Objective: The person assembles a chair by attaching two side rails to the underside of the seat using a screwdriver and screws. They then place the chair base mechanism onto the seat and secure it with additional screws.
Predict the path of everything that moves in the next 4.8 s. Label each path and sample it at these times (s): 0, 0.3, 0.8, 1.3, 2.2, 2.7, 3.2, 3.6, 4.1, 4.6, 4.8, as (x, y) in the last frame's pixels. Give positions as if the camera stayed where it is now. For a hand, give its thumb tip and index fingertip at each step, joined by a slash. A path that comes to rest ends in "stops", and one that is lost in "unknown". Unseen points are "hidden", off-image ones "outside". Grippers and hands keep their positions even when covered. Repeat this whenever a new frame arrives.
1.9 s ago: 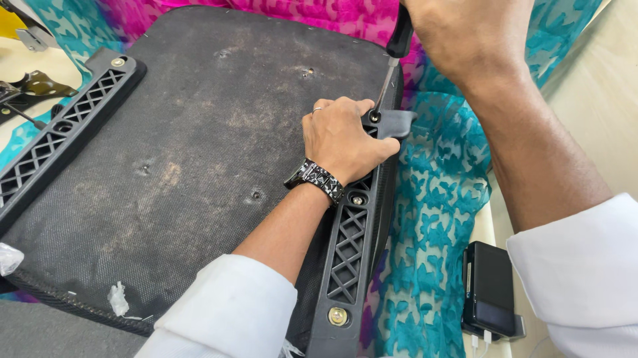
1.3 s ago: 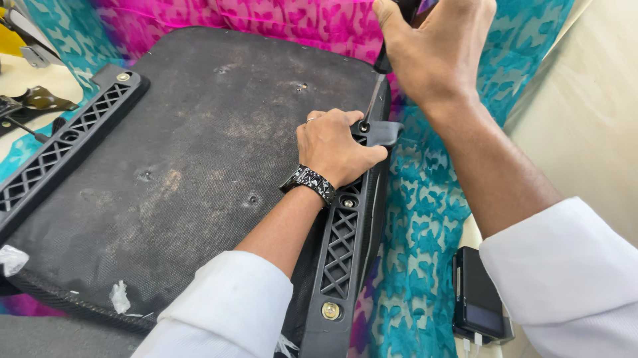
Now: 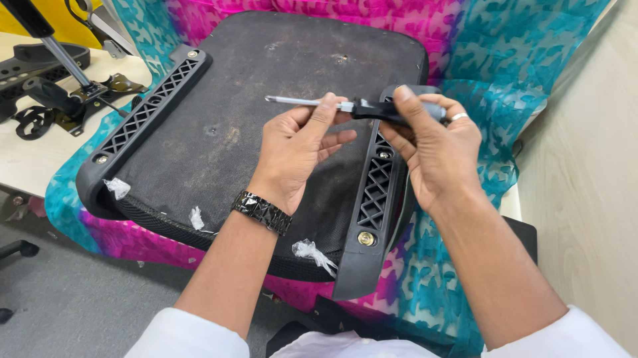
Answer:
black-handled screwdriver: (361, 108) (291, 139) (284, 146) (282, 143) (290, 139) (289, 141) (260, 126) (241, 116) (226, 113) (184, 76) (178, 80)
left hand: (330, 99)/(347, 107) (268, 112)/(288, 124) (276, 160)/(288, 148) (260, 165)/(260, 132) (218, 158)/(230, 150) (219, 164)/(231, 156) (220, 157)/(232, 151) (224, 144)/(234, 145) (169, 111)/(196, 117) (68, 53)/(83, 52) (74, 67)/(83, 68)
right hand: (406, 92)/(419, 93) (292, 174)/(303, 165) (283, 169)/(299, 165) (272, 167)/(299, 162) (278, 160)/(305, 168) (278, 162)/(303, 170) (252, 145)/(276, 147) (237, 134)/(260, 139) (220, 134)/(249, 130) (170, 92)/(185, 105) (166, 98)/(178, 109)

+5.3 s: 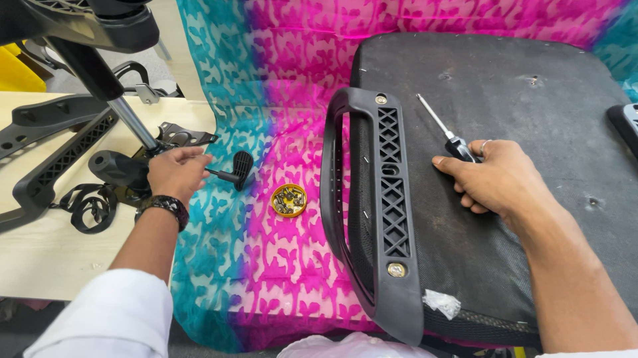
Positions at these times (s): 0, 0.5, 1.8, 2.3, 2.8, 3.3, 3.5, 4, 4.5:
black-handled screwdriver: (455, 144) (459, 139) (452, 135) (451, 136) (465, 134) (562, 137) outside outside outside
chair base mechanism with gas lift and lever: (150, 159) (154, 154) (152, 162) (143, 194) (114, 179) (193, 120) (276, 104) (526, 127) (533, 125)
left hand: (210, 157)/(203, 152) (147, 105)/(124, 102) (131, 79)/(114, 99) (92, 98)/(60, 123) (18, 37)/(4, 40) outside outside outside outside
right hand: (438, 163)/(452, 174) (439, 154)/(460, 178) (432, 148)/(456, 177) (433, 150)/(457, 178) (451, 149)/(465, 170) (534, 151)/(543, 189) outside outside outside

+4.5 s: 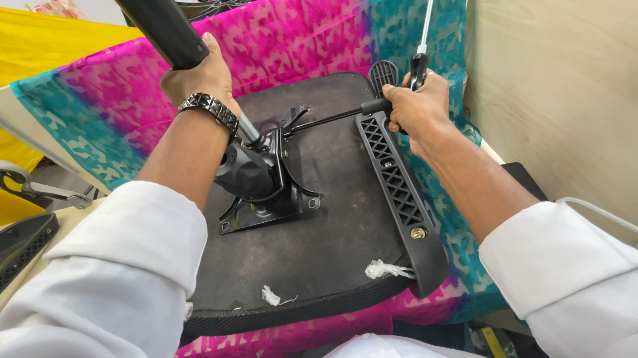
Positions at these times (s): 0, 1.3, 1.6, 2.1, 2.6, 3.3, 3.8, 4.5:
black-handled screwdriver: (420, 60) (417, 76) (426, 71) (321, 149) (310, 151) (305, 146) stops
left hand: (208, 33)/(201, 60) (239, 107)/(233, 112) (250, 167)/(242, 156) (255, 170)/(246, 164) (247, 189)/(247, 170) (239, 196)/(240, 185) stops
right hand: (386, 85)/(404, 88) (386, 95)/(403, 96) (389, 98)/(409, 97) (303, 189)/(320, 178) (299, 187)/(312, 183) (297, 185)/(310, 177) (296, 182)/(306, 174) (296, 177)/(312, 171)

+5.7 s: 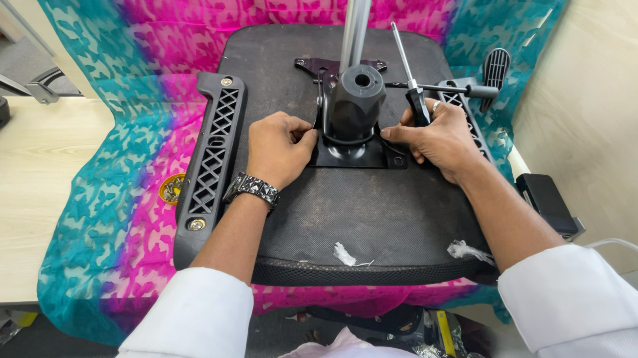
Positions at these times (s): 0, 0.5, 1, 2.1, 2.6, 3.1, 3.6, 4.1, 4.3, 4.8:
black-handled screwdriver: (415, 94) (403, 101) (404, 98) (404, 95) stops
right hand: (387, 134)/(408, 126) (381, 143)/(395, 131) (383, 142)/(398, 132) (383, 140)/(397, 129) (381, 140)/(396, 127) (381, 139)/(395, 126) (383, 139)/(396, 128) stops

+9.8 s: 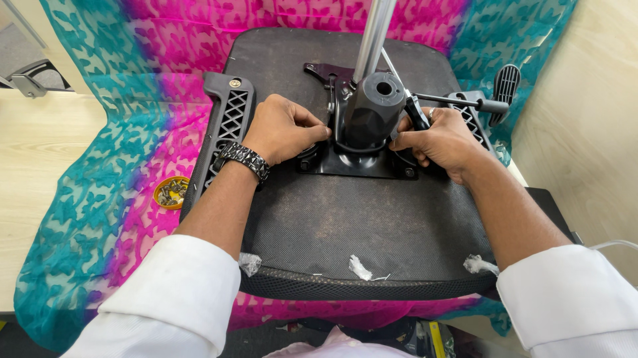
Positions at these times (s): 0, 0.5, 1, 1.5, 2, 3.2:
black-handled screwdriver: (411, 102) (414, 101) (414, 101) (413, 101) (415, 103) (455, 112)
left hand: (325, 132)/(320, 131) (323, 133)/(320, 130) (323, 133)/(320, 129) (323, 133)/(320, 130) (325, 134)/(320, 129) (321, 167)/(312, 144)
right hand: (394, 147)/(404, 134) (394, 147)/(404, 133) (394, 146)/(404, 133) (393, 147)/(403, 134) (394, 142)/(405, 135) (426, 129)/(433, 135)

